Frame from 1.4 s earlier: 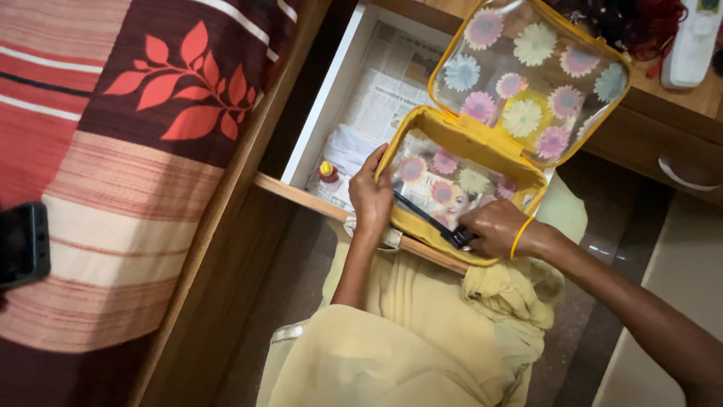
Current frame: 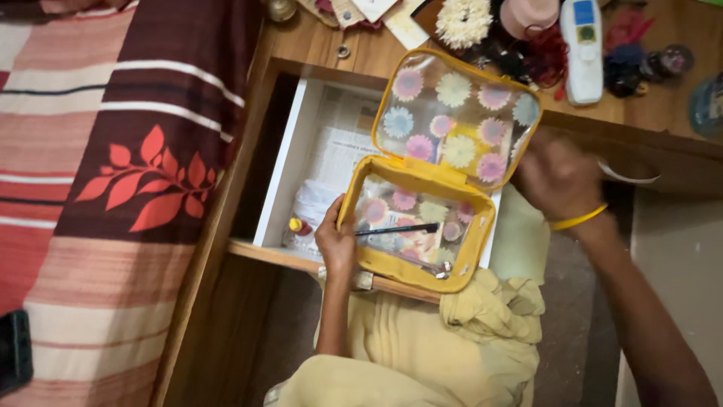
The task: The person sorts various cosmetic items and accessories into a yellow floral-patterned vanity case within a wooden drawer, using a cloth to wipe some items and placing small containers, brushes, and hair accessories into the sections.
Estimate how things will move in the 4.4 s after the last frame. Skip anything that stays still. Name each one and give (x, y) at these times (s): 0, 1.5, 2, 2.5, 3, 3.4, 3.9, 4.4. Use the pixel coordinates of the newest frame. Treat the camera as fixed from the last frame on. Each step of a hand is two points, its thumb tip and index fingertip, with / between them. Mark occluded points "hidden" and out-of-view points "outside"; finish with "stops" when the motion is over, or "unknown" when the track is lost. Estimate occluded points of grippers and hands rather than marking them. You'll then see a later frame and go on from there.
thin black makeup brush: (398, 230) (424, 214) (418, 180) (383, 183) (407, 58) (421, 1) (416, 26) (416, 26)
small silver trinket: (443, 270) (443, 270) (400, 231) (373, 218) (389, 96) hidden hidden hidden
left hand: (346, 223)/(341, 197) (345, 219)/(339, 197) (370, 222)/(367, 201) (371, 226)/(369, 216) (370, 223)/(357, 197) (369, 221)/(354, 191) (361, 226)/(341, 194) (344, 224)/(330, 193)
right hand: (527, 161)/(532, 145) (421, 234)/(421, 240) (406, 200)/(407, 206) (375, 204)/(379, 209) (399, 80)/(398, 85) (407, 9)/(414, 12) (383, 102)/(387, 108) (436, 278)/(439, 273)

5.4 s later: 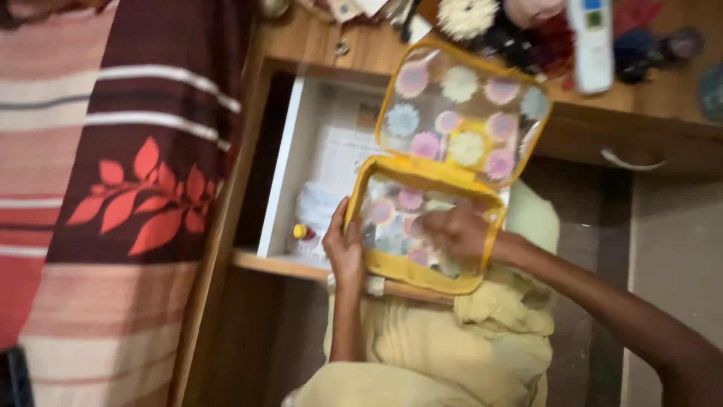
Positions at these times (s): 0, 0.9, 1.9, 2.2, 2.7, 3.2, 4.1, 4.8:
spray bottle with white and red trigger: (713, 93) outside (373, 331) (372, 344) (403, 341) (429, 351) (382, 346) (348, 339)
pale yellow cloth: (503, 308) (503, 308) (503, 308) (503, 308) (503, 308) (486, 294) (624, 280) (459, 235)
left hand: (352, 222)/(345, 198) (354, 214)/(339, 192) (404, 307)/(370, 237) (396, 309)/(388, 267) (440, 326)/(428, 275) (460, 341)/(450, 290) (419, 315)/(406, 270) (400, 299)/(386, 286)
right hand: (431, 235)/(421, 226) outside (377, 331)/(375, 310) (393, 350)/(386, 324) (512, 293)/(516, 267) (526, 281)/(529, 281) (644, 231)/(638, 248) (454, 207)/(449, 202)

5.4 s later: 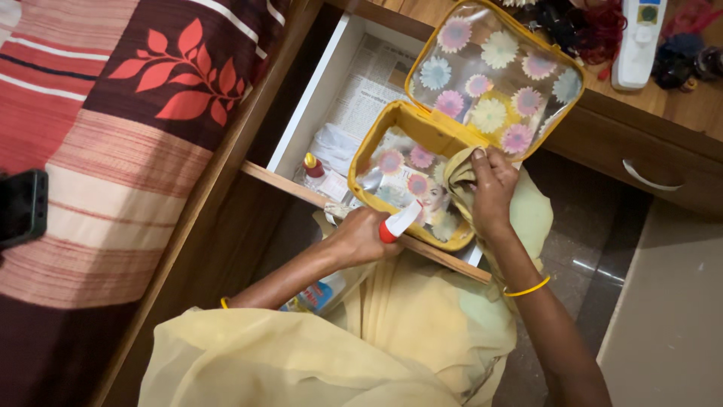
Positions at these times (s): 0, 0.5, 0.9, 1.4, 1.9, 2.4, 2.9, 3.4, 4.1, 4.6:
spray bottle with white and red trigger: (348, 262) (338, 268) (365, 273) (283, 91) (385, 52) (381, 63) (395, 46) (397, 54) stops
pale yellow cloth: (463, 181) (472, 182) (482, 189) (468, 190) (468, 190) (488, 179) (466, 165) (489, 158) (403, 153) (491, 253)
left hand: (397, 250)/(389, 235) (384, 257)/(379, 238) (415, 263)/(411, 239) (333, 61)/(298, 16) (421, 26)/outside (396, 82)/(341, 28) (412, 52)/(392, 23) (407, 74)/(382, 32) (380, 148)/(367, 120) (379, 146)/(381, 117)
right hand: (477, 151)/(467, 157) (490, 157)/(478, 162) (509, 163)/(497, 166) (493, 167)/(483, 177) (488, 171)/(478, 174) (511, 167)/(496, 157) (498, 157)/(492, 149) (531, 151)/(526, 143) (419, 171)/(422, 169) (387, 172)/(395, 168)

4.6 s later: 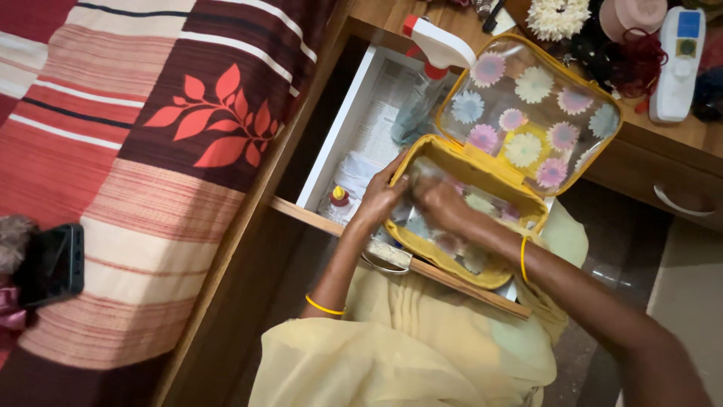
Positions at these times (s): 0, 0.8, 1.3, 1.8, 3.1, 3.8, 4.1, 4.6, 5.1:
yellow floral vanity case: (499, 161) (506, 163) (503, 159) (512, 157) (502, 160) (511, 155) (511, 156) (516, 161) (518, 160)
pale yellow cloth: (531, 288) (526, 270) (531, 254) (543, 270) (517, 260) (519, 262) (538, 267) (528, 266) (522, 262)
right hand: (412, 199)/(419, 194) (485, 229)/(489, 225) (419, 211)/(414, 203) (463, 251)/(461, 248) (393, 211)/(389, 202) (395, 214)/(392, 210) (449, 248)/(449, 241) (403, 221)/(405, 223) (417, 174)/(418, 177)

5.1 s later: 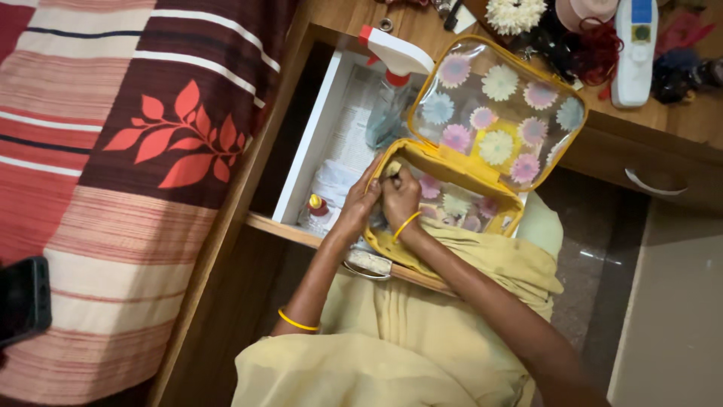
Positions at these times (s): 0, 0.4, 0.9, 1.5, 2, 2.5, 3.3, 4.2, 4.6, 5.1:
right hand: (387, 178)/(389, 181) (372, 221)/(368, 216) (375, 211)/(373, 210) (410, 232)/(417, 220) (385, 204)/(381, 192) (379, 204)/(378, 192) (404, 190)/(400, 177) (406, 240)/(403, 234) (439, 223)/(433, 216) (374, 232)/(372, 227)

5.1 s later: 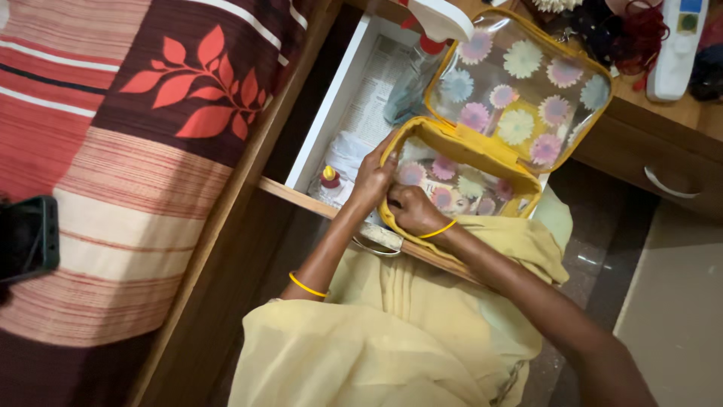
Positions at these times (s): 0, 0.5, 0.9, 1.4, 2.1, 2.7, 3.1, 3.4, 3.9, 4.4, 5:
pale yellow cloth: (511, 240) (514, 241) (512, 242) (512, 240) (519, 243) (524, 245) (515, 245) (520, 248) (516, 255) (523, 252) (531, 258)
right hand: (390, 207)/(388, 202) (401, 159)/(409, 146) (396, 175)/(394, 176) (404, 166)/(405, 162) (404, 186)/(407, 180) (510, 190)/(515, 187) (435, 189)/(443, 178) (499, 203)/(501, 201) (486, 223)/(483, 221) (424, 221)/(427, 224) (462, 243)/(464, 241)

